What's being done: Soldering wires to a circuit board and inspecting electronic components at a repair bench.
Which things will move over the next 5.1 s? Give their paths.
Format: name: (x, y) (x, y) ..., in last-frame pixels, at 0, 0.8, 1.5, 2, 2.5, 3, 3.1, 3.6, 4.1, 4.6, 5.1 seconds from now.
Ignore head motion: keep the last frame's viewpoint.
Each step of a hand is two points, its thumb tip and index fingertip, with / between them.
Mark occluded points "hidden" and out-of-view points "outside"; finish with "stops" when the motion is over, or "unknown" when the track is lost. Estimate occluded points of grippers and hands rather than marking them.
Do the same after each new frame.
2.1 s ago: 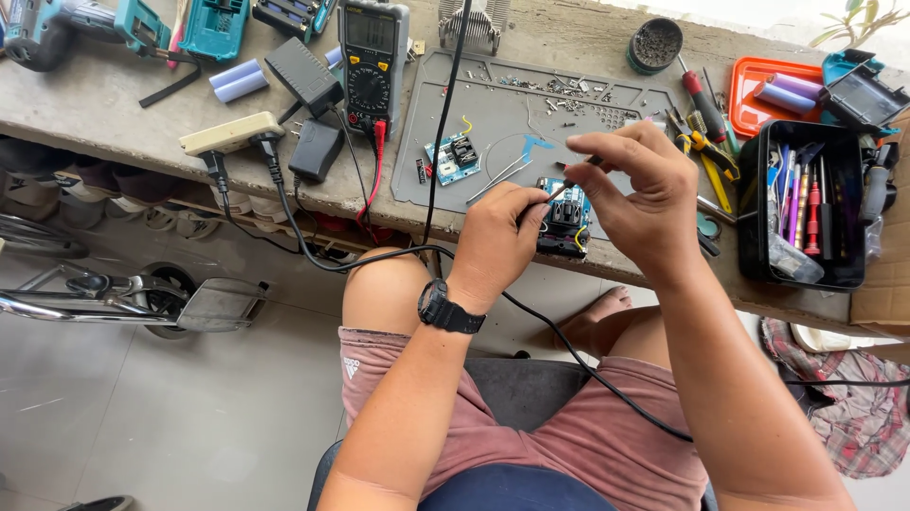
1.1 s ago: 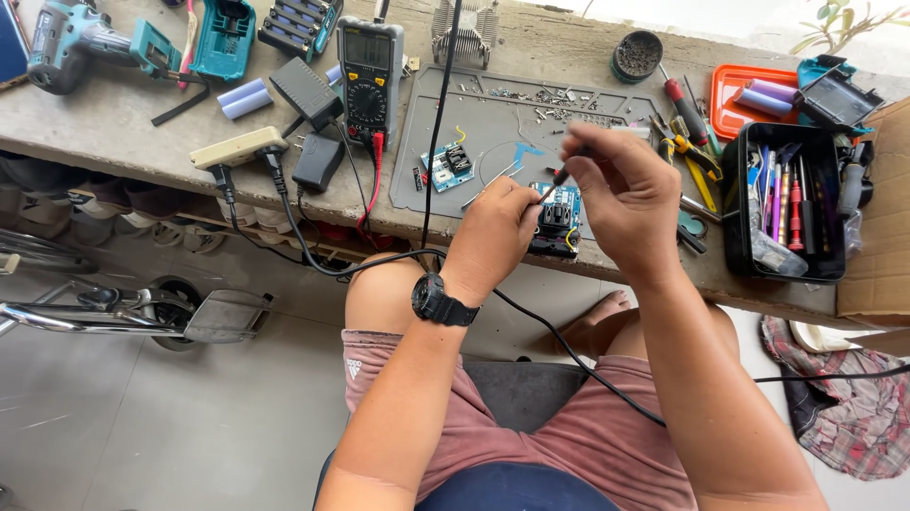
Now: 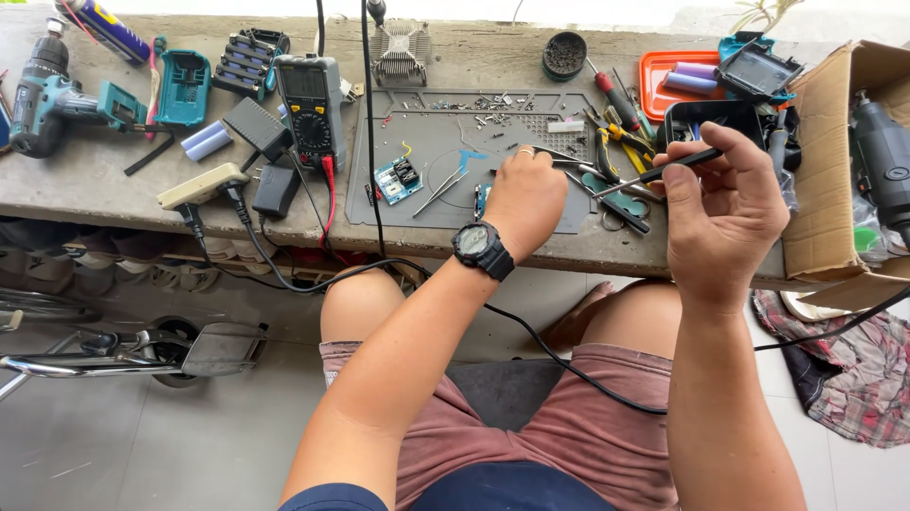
black-handled screwdriver: (658, 172) (582, 207) (564, 192) stops
silver craft knife: (638, 190) (638, 190) hidden hidden (577, 215) (590, 208) (589, 205) (581, 208) (563, 209) (553, 208) (553, 213)
left hand: (531, 195)/(543, 199) (511, 107)/(521, 118) (479, 222)/(484, 216) (467, 214)/(471, 204) (496, 252)/(470, 172) (502, 253)/(479, 159) (500, 255)/(478, 156) (506, 254)/(476, 159) (507, 256)/(474, 174) stops
right hand: (675, 163)/(702, 132) (591, 218)/(602, 219) (590, 168)/(588, 165) (581, 162)/(576, 146) (574, 195)/(580, 154) (533, 202)/(541, 188) (532, 201)/(542, 188) (535, 197)/(545, 186) (514, 192)/(525, 188) (504, 190)/(516, 191) (503, 190)/(515, 193)

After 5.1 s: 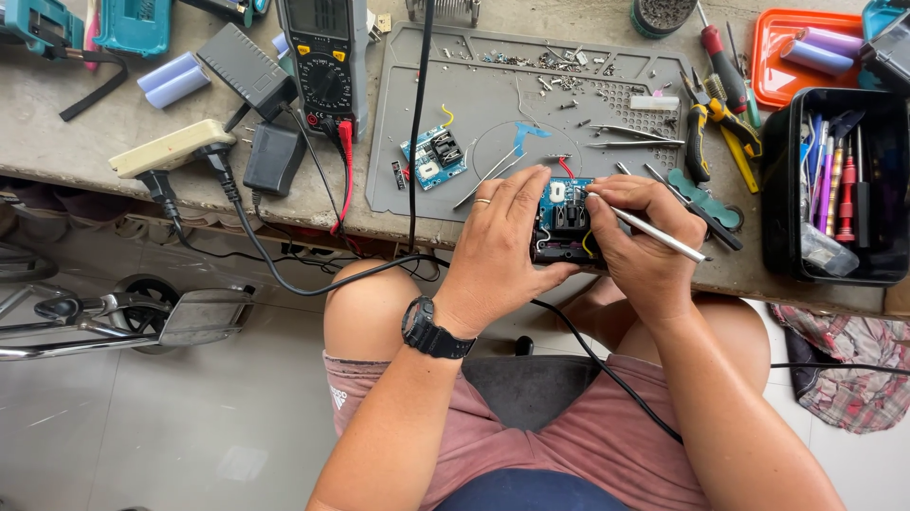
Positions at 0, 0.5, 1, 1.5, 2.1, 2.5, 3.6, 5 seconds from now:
silver craft knife: (648, 229) (653, 230) (675, 201) (674, 162) (671, 163) (669, 162) (671, 158) (732, 161)
right hand: (586, 192)/(603, 199) (590, 194)/(608, 201) (610, 187)/(627, 182) (611, 177)/(640, 162) (606, 180)/(634, 166) (607, 179)/(633, 164) (610, 176)/(635, 160) (723, 189)/(725, 192)

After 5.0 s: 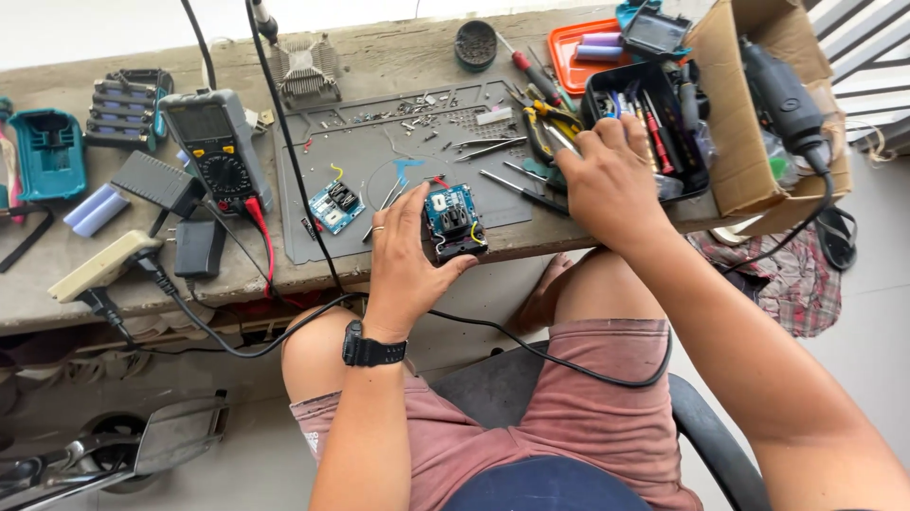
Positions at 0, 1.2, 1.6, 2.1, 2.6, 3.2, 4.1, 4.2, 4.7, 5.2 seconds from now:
black-handled screwdriver: (526, 193) (520, 166) (546, 202) (547, 205) (545, 203) stops
silver craft knife: (563, 141) hidden (576, 158) stops
white and black soldering iron: (264, 21) (264, 21) (264, 21) hidden hidden hidden (256, 11) (257, 15) (558, 54) (531, 61)
left hand: (480, 262)/(429, 182) (464, 261)/(417, 189) (469, 263)/(420, 190) (470, 263)/(422, 191) (469, 263)/(423, 190) (468, 264)/(421, 190) (320, 252)/(319, 249) (310, 248)/(301, 238) (449, 285)/(448, 274) (494, 287)/(498, 272)
right hand: (565, 162)/(568, 165) (526, 150)/(537, 132) (555, 217)/(577, 230) (551, 212)/(551, 207) (551, 212)/(552, 200) (557, 212)/(558, 197) (238, 23)/(225, 1) (238, 26)/(231, 8) (526, 36)/(532, 34) (497, 62)/(504, 50)

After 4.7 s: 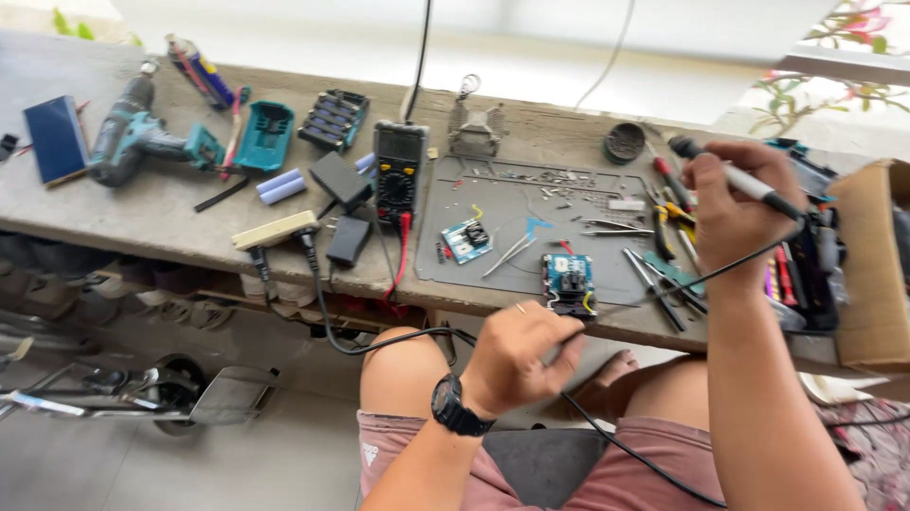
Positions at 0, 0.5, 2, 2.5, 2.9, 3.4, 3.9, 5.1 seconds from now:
white and black soldering iron: (728, 172) (684, 169) (684, 346) (686, 351) (690, 350) (690, 351) (688, 351) (681, 351)
silver tweezers: (508, 255) (508, 255) (517, 258) (551, 282) (558, 283) (584, 332) (577, 332) (579, 343)
left hand: (580, 338)/(582, 328) (613, 354)/(621, 342) (506, 268)/(493, 277) (520, 266)/(523, 268) (554, 278)/(557, 261) (591, 320)/(608, 319) (573, 324)/(594, 329) (579, 325)/(596, 333)
right hand: (707, 151)/(715, 151) (654, 162)/(663, 154) (687, 340)/(690, 338) (683, 343)/(687, 341) (681, 344)/(687, 341) (683, 345)/(687, 341) (680, 344)/(685, 341) (673, 344)/(681, 340)

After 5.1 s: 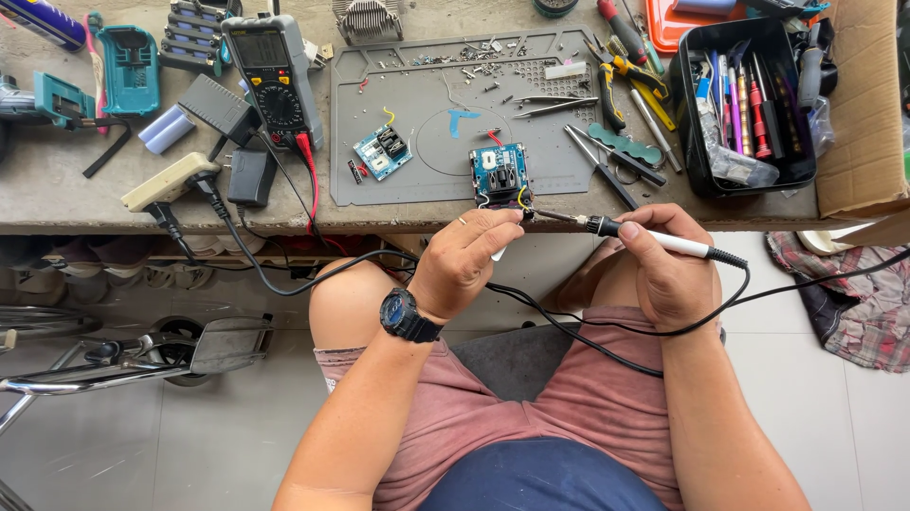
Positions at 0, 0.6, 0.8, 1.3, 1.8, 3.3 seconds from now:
white and black soldering iron: (634, 233) (632, 232) (632, 233) (616, 273) (580, 292) (624, 285)
silver tweezers: (502, 247) (501, 246) (501, 246) (503, 245) (506, 243) (495, 209)
left hand: (503, 227)/(522, 232) (505, 226)/(522, 229) (506, 225)/(523, 229) (504, 225)/(524, 229) (505, 224)/(527, 227) (506, 207)/(508, 205)
right hand: (623, 227)/(633, 221) (622, 227)/(633, 220) (624, 229)/(636, 222) (591, 276)/(605, 258) (567, 296)/(568, 280) (603, 286)/(620, 270)

